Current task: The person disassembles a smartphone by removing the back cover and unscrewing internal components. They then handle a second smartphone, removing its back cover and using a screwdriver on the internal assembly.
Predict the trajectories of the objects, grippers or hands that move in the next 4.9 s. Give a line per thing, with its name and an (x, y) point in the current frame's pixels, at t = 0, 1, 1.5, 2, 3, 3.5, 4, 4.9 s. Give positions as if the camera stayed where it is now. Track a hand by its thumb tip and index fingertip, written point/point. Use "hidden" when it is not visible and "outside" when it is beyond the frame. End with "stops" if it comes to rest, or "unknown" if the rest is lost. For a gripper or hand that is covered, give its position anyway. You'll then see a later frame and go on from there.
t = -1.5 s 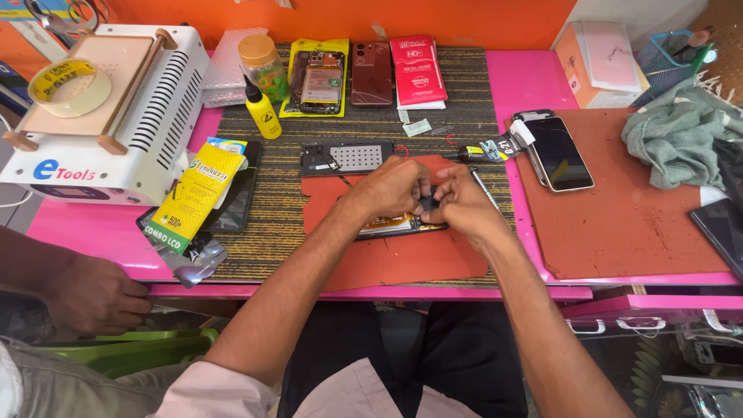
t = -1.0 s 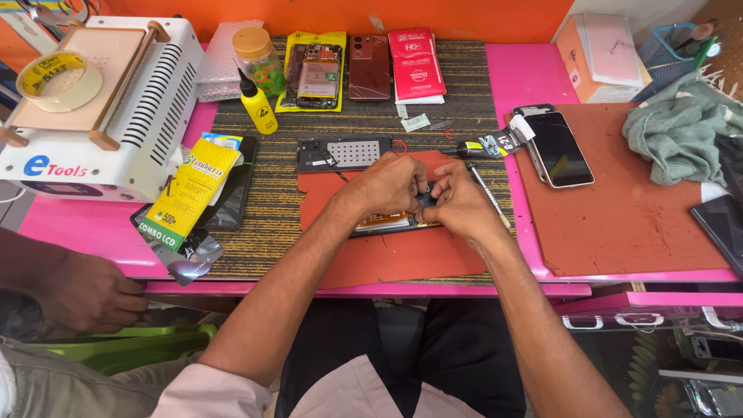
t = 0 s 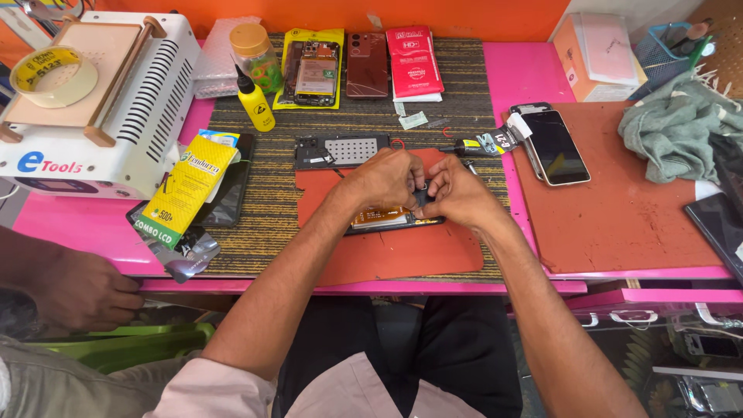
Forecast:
silver precision screwdriver: (474, 171) (474, 171) (474, 171) (475, 179) (443, 119) (440, 129) (420, 144) (415, 150)
left hand: (410, 210)/(414, 187) (410, 209)/(414, 187) (410, 206)/(414, 185) (396, 204)/(390, 169) (365, 146)/(360, 144) (408, 171)/(403, 170) (404, 187)/(403, 179) (396, 235)/(380, 183)
right hand: (418, 217)/(428, 175) (421, 215)/(427, 176) (417, 214)/(430, 178) (464, 194)/(479, 172) (442, 138)/(468, 86) (434, 144)/(478, 92) (421, 156)/(447, 103) (411, 158)/(436, 116)

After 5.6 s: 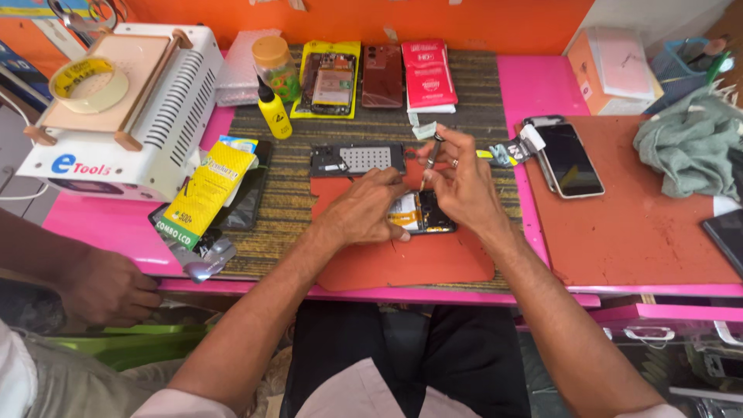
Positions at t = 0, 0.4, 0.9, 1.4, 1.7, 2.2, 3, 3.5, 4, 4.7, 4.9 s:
silver precision screwdriver: (431, 161) (431, 159) (434, 161) (449, 151) (442, 147) (428, 156) (410, 160) (392, 176) (377, 178) (359, 187) (359, 184)
opened black smartphone with exposed battery: (404, 214) (406, 211) (403, 211) (404, 211) (404, 211) (404, 211) (402, 212) (394, 214) (388, 216) (400, 213) (404, 212)
left hand: (404, 244)/(406, 191) (370, 243)/(379, 190) (353, 243)/(356, 191) (362, 162)/(364, 159) (386, 165)/(373, 167) (400, 194)/(394, 187) (395, 200)/(387, 193) (365, 208)/(376, 201) (342, 214)/(363, 203) (332, 218)/(353, 207) (326, 198)/(346, 182)
right hand: (428, 170)/(442, 128) (429, 167)/(441, 127) (428, 167)/(445, 125) (440, 157)/(468, 114) (430, 155)/(472, 110) (417, 163)/(456, 117) (405, 175)/(430, 124) (388, 186)/(403, 139) (376, 188)/(383, 143) (360, 195)/(359, 156) (352, 199)/(359, 152)

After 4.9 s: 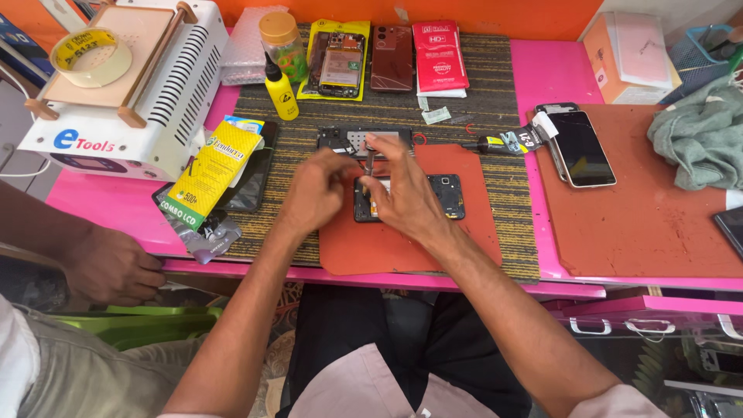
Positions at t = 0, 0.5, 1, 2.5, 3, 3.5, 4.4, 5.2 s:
silver precision screwdriver: (369, 166) (366, 164) (363, 162) (483, 152) (484, 172) (479, 180) stops
left hand: (334, 180)/(355, 164) (356, 127)/(358, 122) (355, 145)/(351, 114) (457, 193)/(446, 185) (447, 212)/(458, 201) (436, 186)/(448, 178) (320, 126)/(326, 121) (349, 151)/(346, 135)
right hand: (361, 181)/(370, 133) (359, 173)/(364, 130) (357, 171)/(362, 128) (472, 160)/(513, 113) (479, 181)/(499, 140) (467, 189)/(496, 151) stops

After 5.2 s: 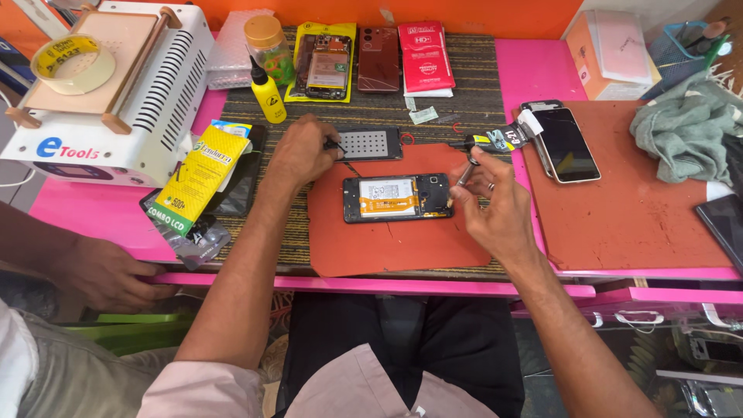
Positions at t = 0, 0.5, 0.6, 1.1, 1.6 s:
silver precision screwdriver: (462, 180) (508, 173) (514, 173) (501, 178) (497, 179)
left hand: (337, 156)/(334, 140) (337, 152)/(324, 146) (339, 146)/(337, 142) (319, 99)/(333, 90) (309, 113)/(319, 108)
right hand: (453, 186)/(476, 150) (511, 168)/(553, 146) (513, 170)/(550, 151) (499, 174)/(534, 151) (497, 174)/(531, 150)

